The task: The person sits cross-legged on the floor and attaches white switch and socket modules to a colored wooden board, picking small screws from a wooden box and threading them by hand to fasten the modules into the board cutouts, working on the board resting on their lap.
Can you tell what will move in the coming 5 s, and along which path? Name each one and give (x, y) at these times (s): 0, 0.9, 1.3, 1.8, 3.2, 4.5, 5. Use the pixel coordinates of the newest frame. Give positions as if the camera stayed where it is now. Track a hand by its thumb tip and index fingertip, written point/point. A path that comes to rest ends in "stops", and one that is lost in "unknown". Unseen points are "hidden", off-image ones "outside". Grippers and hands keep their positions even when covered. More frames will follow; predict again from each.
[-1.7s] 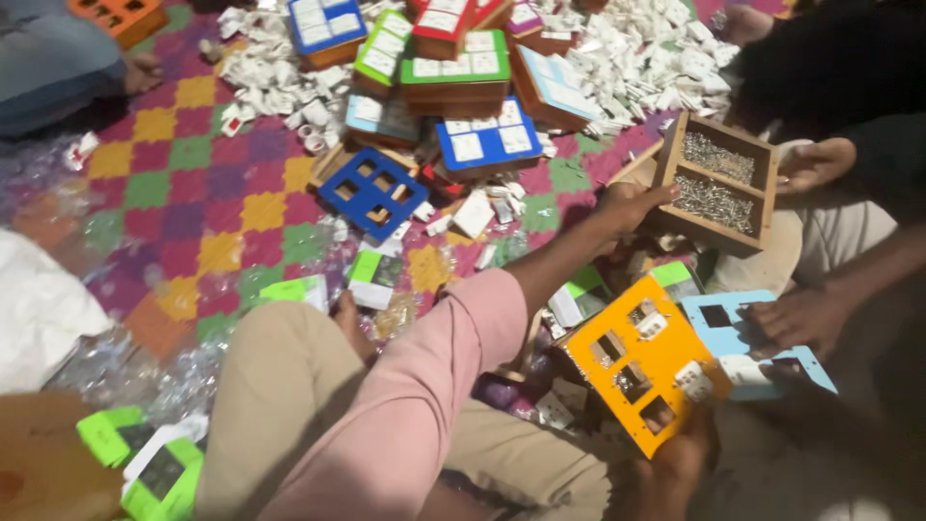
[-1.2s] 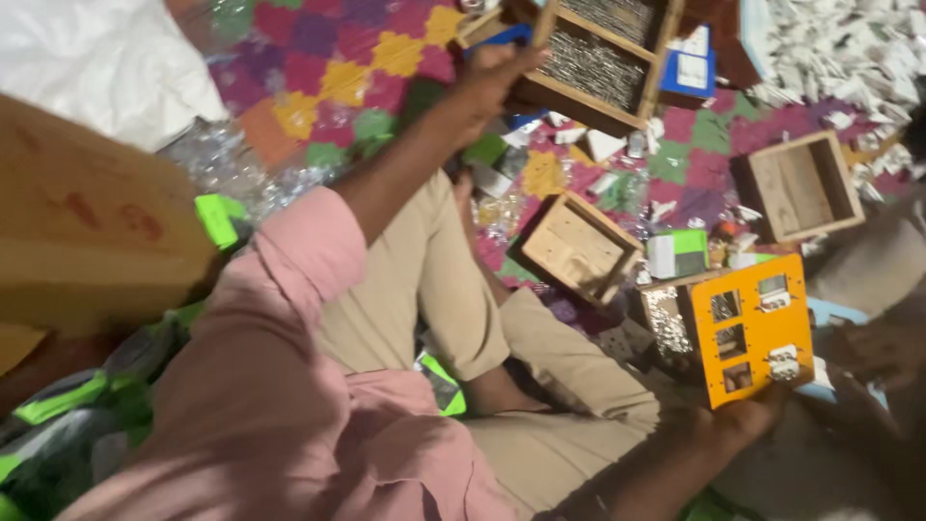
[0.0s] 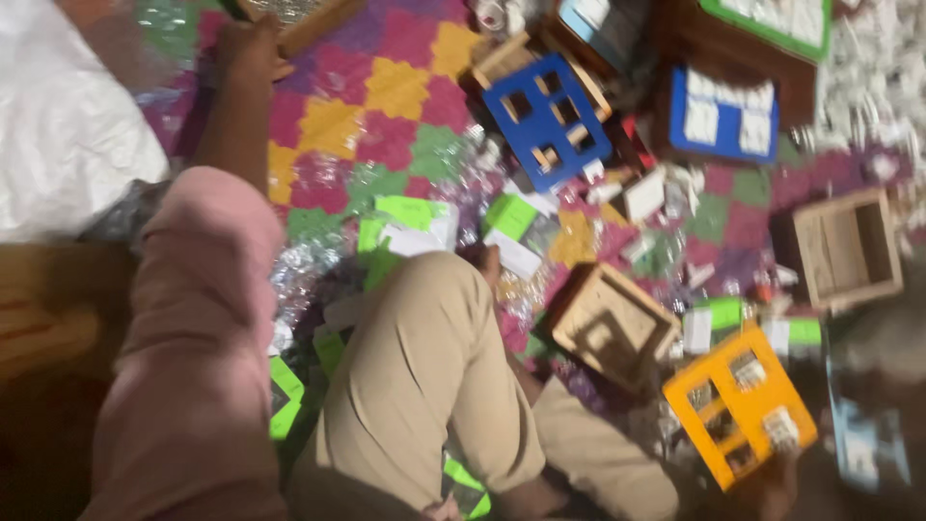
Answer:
orange switchboard plate: (739, 407) (620, 460) (585, 453) (577, 388) (546, 232) (568, 276) (623, 357)
left hand: outside/(271, 13) (602, 386)/(594, 400) (581, 387)/(565, 399) (565, 370)/(568, 347) (478, 267)/(488, 236) (510, 293)/(515, 258) (545, 342)/(563, 313)
right hand: (784, 414)/(759, 392) (694, 491)/(723, 474) (579, 439)/(613, 425) (741, 431)/(735, 426) (677, 404)/(683, 398) (648, 411)/(653, 410) (691, 439)/(708, 432)

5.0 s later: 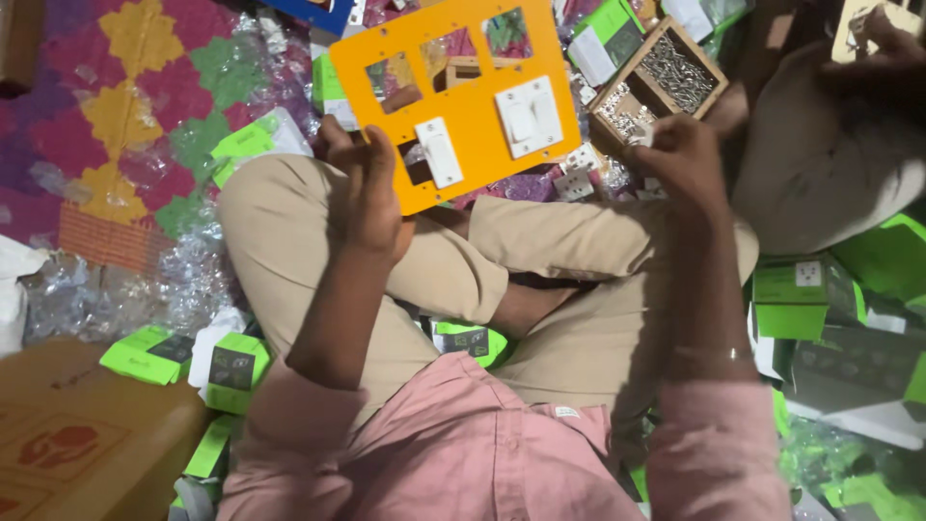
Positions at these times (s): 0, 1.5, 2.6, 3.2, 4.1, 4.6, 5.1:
orange switchboard plate: (456, 98) (522, 172) (544, 166) (523, 171) (531, 165) (522, 160) (458, 104)
white switch module: hidden (530, 278) (499, 241) (505, 225) (499, 228) (492, 215) (443, 177)
left hand: (361, 133)/(380, 101) (440, 247)/(473, 196) (498, 253)/(501, 192) (493, 237)/(504, 186) (501, 238)/(497, 185) (493, 223)/(482, 172) (443, 174)/(424, 127)
right hand: (632, 147)/(645, 130) (522, 296)/(558, 286) (493, 281)/(509, 271) (505, 267)/(522, 246) (506, 273)/(511, 250) (503, 259)/(507, 235) (677, 70)/(680, 59)

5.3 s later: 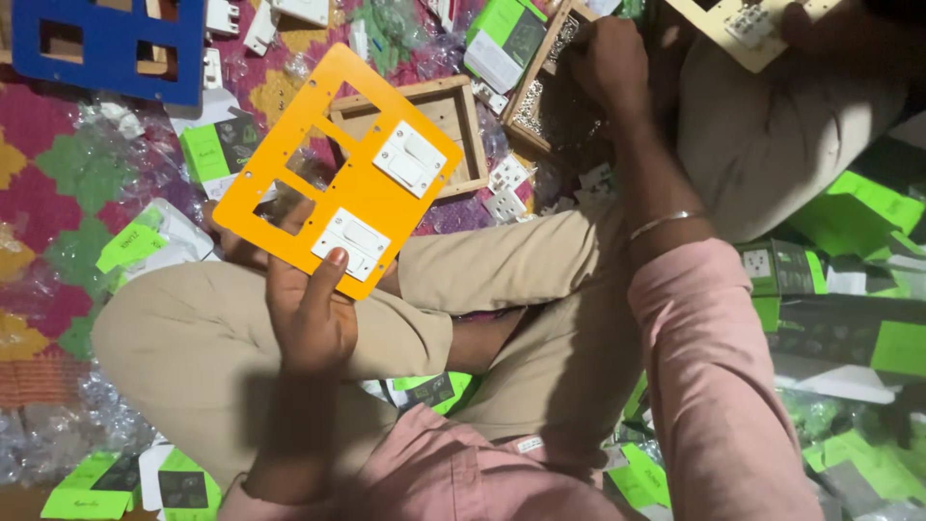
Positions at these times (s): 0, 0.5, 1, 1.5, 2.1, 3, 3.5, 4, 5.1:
orange switchboard plate: (339, 171) (353, 178) (407, 199) (421, 209) (406, 222) (436, 215) (438, 297) (441, 287) (436, 296)
white switch module: (344, 253) (356, 260) (403, 276) (408, 288) (392, 294) (411, 275) (394, 274) (403, 263) (404, 269)
left hand: (339, 257)/(314, 208) (350, 263)/(325, 212) (402, 279)/(381, 225) (410, 310)/(398, 251) (401, 314)/(391, 273) (421, 286)/(407, 252) (402, 277)/(404, 241) (417, 256)/(415, 229) (423, 259)/(419, 233)
right hand: (571, 49)/(573, 39) (608, 30)/(606, 29) (463, 276)/(461, 264) (407, 317)/(403, 306) (403, 312)/(408, 301) (412, 295)/(415, 259) (416, 281)/(406, 210) (427, 256)/(434, 202) (424, 259)/(439, 218)

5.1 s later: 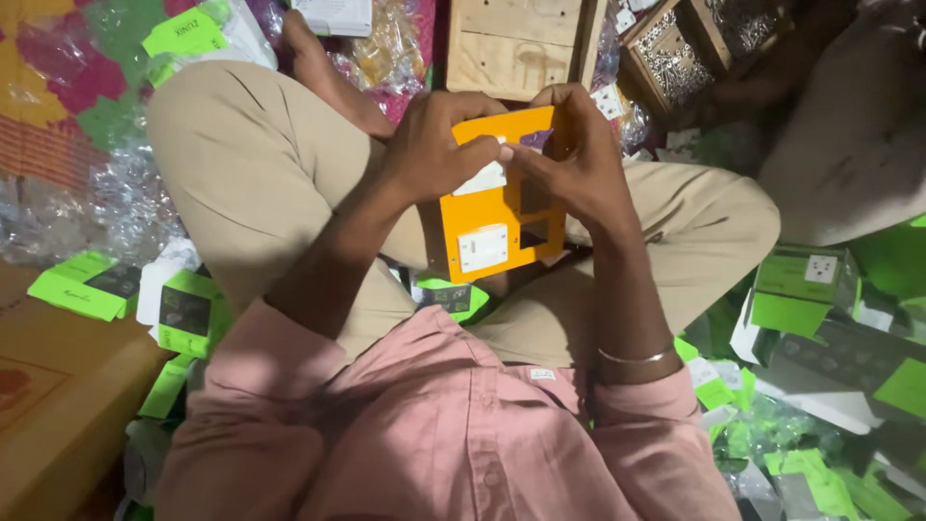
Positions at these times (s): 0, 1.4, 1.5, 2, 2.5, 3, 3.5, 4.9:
orange switchboard plate: (502, 194) (498, 134) (499, 134) (512, 161) (520, 178) (520, 186) (512, 186) (581, 17)
white switch module: (480, 155) (492, 59) (494, 61) (529, 99) (544, 122) (550, 141) (548, 140) (541, 54)
left hand: (506, 149)/(508, 122) (463, 99)/(472, 80) (467, 101)/(474, 79) (503, 145)/(510, 109) (522, 164)/(532, 122) (524, 175)/(532, 123) (510, 156)/(517, 129) (526, 75)/(519, 25)
right hand: (504, 151)/(535, 113) outside outside (577, 116)/(578, 98) (556, 123)/(558, 106) (549, 131)/(566, 92) (571, 109)/(563, 101) (524, 130)/(539, 93)

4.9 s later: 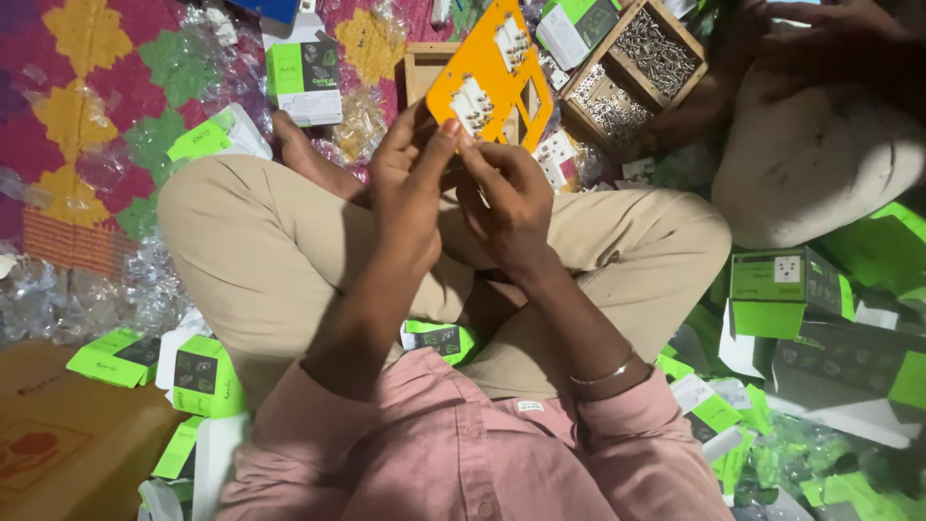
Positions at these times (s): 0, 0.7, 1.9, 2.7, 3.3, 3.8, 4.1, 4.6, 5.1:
orange switchboard plate: (491, 80) (477, 67) (414, 52) (436, 64) (493, 75) (506, 76) (508, 79) (501, 69) (496, 69)
white switch module: (466, 113) (429, 111) (371, 103) (391, 105) (443, 131) (464, 125) (462, 127) (454, 135) (449, 137)
left hand: (453, 131)/(446, 94) (409, 129)/(403, 101) (353, 126)/(347, 94) (372, 124)/(367, 96) (427, 155)/(418, 126) (452, 138)/(445, 112) (449, 139)/(445, 113) (441, 153)/(431, 124) (433, 155)/(423, 124)
right hand: (466, 176)/(466, 142) (458, 167)/(444, 140) (598, 91)/(602, 85) (606, 84)/(615, 78) (474, 143)/(471, 131) (479, 145)/(474, 129) (481, 150)/(472, 132) (477, 156)/(474, 142) (476, 157)/(483, 118)

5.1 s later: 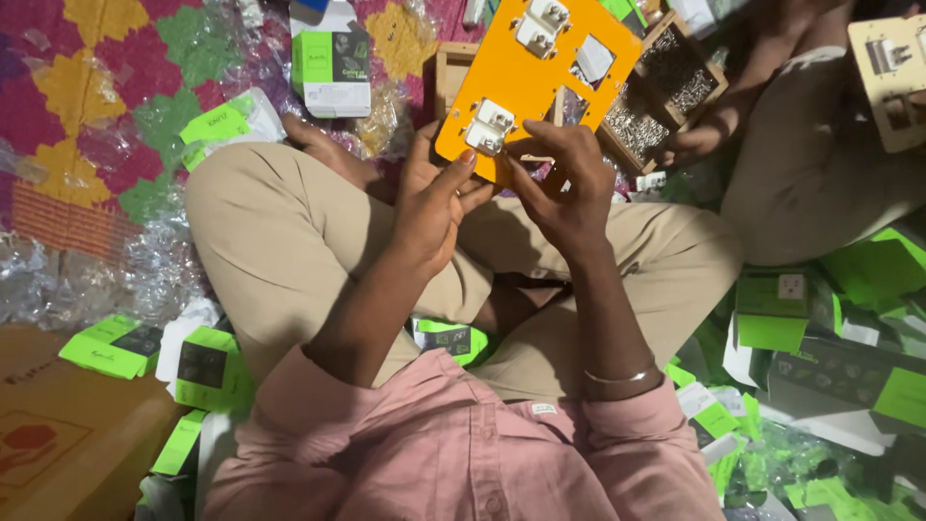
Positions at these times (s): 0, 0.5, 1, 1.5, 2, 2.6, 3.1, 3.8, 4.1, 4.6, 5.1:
right hand: (512, 161)/(528, 124) (510, 166)/(513, 147) (508, 166)/(510, 145) (507, 162)/(515, 148) (507, 164)/(515, 149) (503, 163)/(513, 148) (497, 170)/(515, 155) (492, 187)/(515, 160) stops

